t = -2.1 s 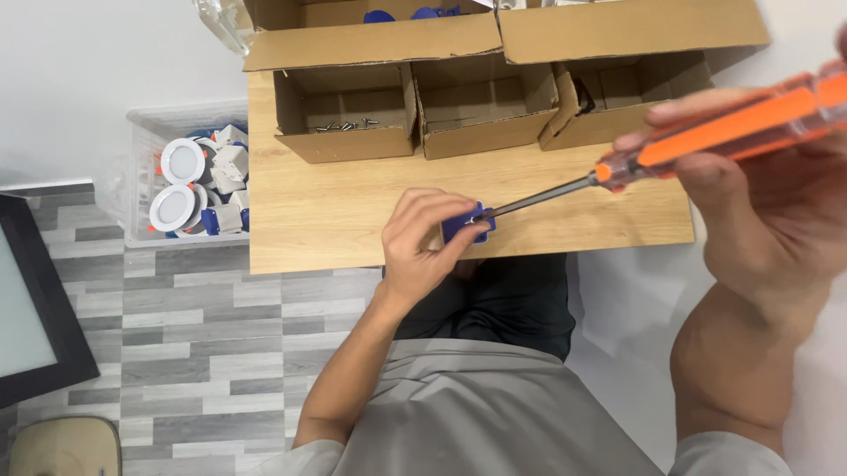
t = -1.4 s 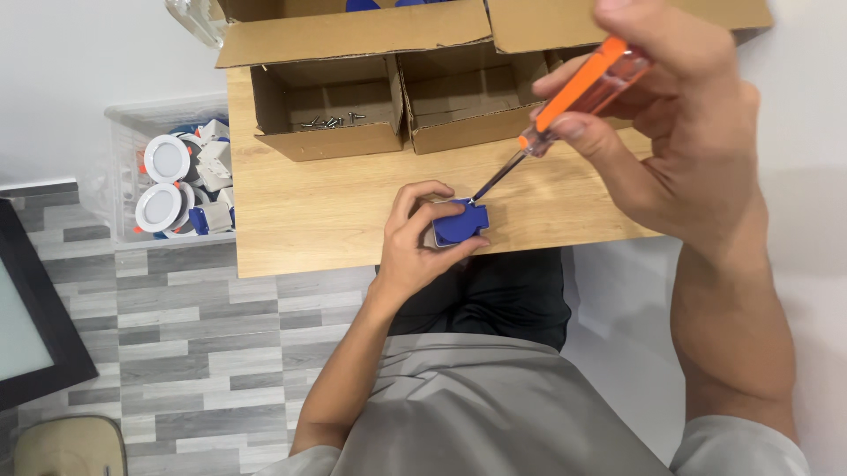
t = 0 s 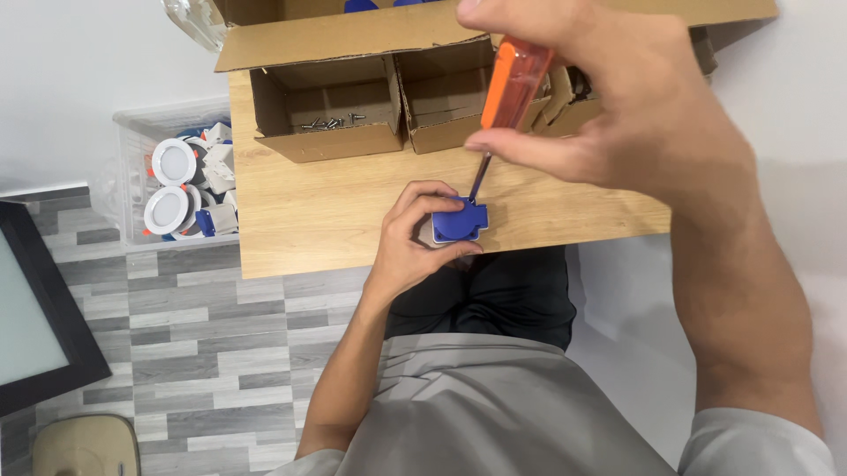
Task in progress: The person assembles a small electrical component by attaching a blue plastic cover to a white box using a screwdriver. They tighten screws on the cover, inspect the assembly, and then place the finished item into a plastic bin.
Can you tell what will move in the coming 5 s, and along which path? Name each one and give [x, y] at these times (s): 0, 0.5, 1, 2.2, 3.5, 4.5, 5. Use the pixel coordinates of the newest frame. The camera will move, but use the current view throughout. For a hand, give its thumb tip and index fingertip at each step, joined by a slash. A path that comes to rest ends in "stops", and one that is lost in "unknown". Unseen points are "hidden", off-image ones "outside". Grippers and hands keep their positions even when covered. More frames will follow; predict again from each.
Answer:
orange-handled screwdriver: [498, 119] [496, 142] [501, 131] [502, 145] [509, 137] [507, 133] [617, 144]
left hand: [480, 249]/[462, 206] [481, 248]/[461, 205] [480, 249]/[462, 206] [482, 247]/[462, 206] [484, 244]/[463, 205] [485, 237]/[462, 198] [484, 217]/[466, 188]
right hand: [466, 132]/[474, 24] [515, 151]/[469, 53] [435, 158]/[491, 46] [524, 154]/[466, 76] [454, 162]/[471, 81] [456, 149]/[482, 79] [642, 166]/[656, 137]

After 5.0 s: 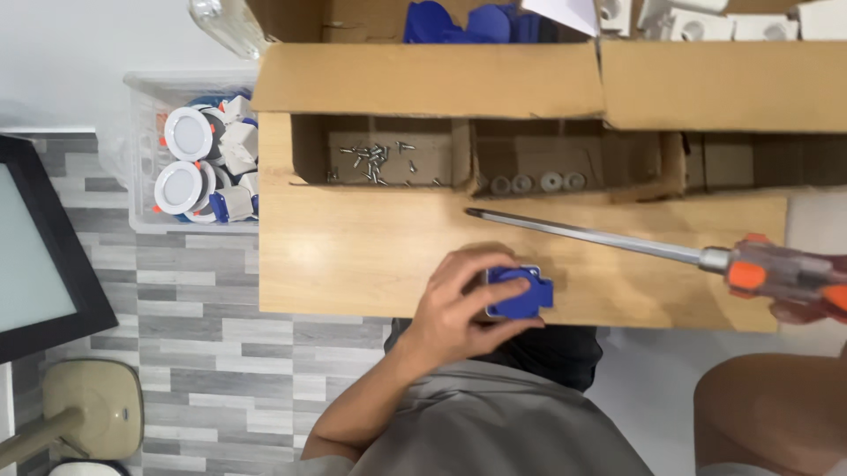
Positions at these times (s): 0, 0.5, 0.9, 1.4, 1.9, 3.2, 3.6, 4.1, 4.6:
orange-handled screwdriver: [721, 262] [536, 175] [524, 169] [585, 187] [736, 317] [727, 440] [720, 401] [734, 372] [775, 402]
white box with blue cover: [517, 292] [518, 295] [517, 297] [517, 295] [515, 303] [515, 303] [515, 303] [515, 303] [511, 312]
small metal screw: hidden hidden hidden [413, 150] [459, 222] [492, 375] [497, 357] [513, 374] [560, 351]
left hand: [542, 316]/[528, 283] [532, 309]/[516, 274] [522, 298]/[514, 274] [541, 339]/[517, 277] [457, 308]/[448, 266] [485, 368]/[476, 368] [492, 359]/[482, 364] [508, 389]/[501, 393] [502, 350]/[548, 307]
right hand: [754, 304]/[776, 267] [568, 205]/[602, 185] [563, 200]/[584, 146] [642, 215]/[704, 186] outside outside [833, 449]/outside outside outside

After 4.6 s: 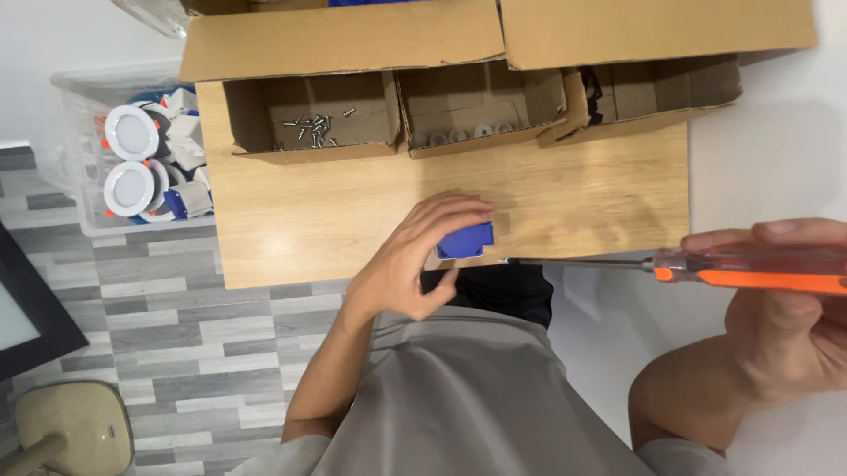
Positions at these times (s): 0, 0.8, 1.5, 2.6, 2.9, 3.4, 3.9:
orange-handled screwdriver: [675, 267] [623, 232] [592, 236] [603, 181] [604, 183] [605, 169] [587, 179]
white box with blue cover: [463, 239] [467, 235] [466, 233] [473, 207] stops
small metal screw: [504, 260] [486, 231] [487, 224] [505, 178] [506, 176] [511, 166] [507, 175]
left hand: [455, 268]/[487, 219] [469, 260]/[478, 206] [474, 257]/[479, 203] [493, 231]/[482, 172] stops
right hand: [803, 297]/[768, 243] [663, 250]/[652, 181] [565, 271]/[634, 244] [614, 200]/[596, 140] [586, 217]/[598, 126] [621, 199]/[639, 114] [541, 226]/[623, 125]

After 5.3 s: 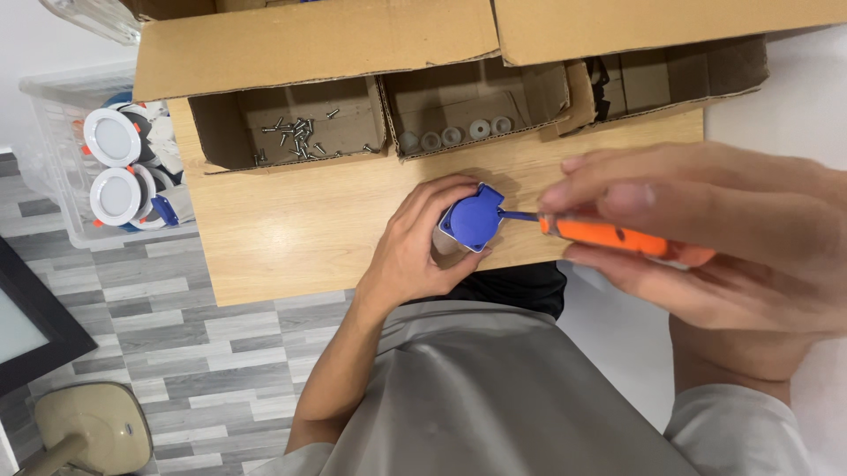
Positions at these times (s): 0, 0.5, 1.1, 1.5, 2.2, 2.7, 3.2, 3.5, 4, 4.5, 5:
orange-handled screwdriver: [582, 229] [585, 227] [574, 228] [588, 234] [589, 253] [582, 230] [585, 250] [579, 247] [599, 195] [395, 119] [415, 126]
left hand: [490, 247]/[477, 191] [490, 249]/[478, 192] [490, 248]/[477, 190] [490, 247]/[477, 191] [490, 246]/[477, 191] [493, 245]/[478, 191] [494, 249]/[476, 191] [489, 250]/[468, 190] [478, 247]/[459, 191] [475, 242]/[458, 184] [487, 259]/[462, 191]
right hand: [581, 262]/[605, 196] [575, 264]/[588, 195] [546, 242]/[588, 200] [627, 236]/[616, 208] [646, 263]/[586, 240] [580, 247]/[606, 217] [628, 244]/[570, 236] [596, 244]/[590, 226] [632, 214]/[600, 225] [435, 150]/[436, 98] [453, 151]/[466, 104]

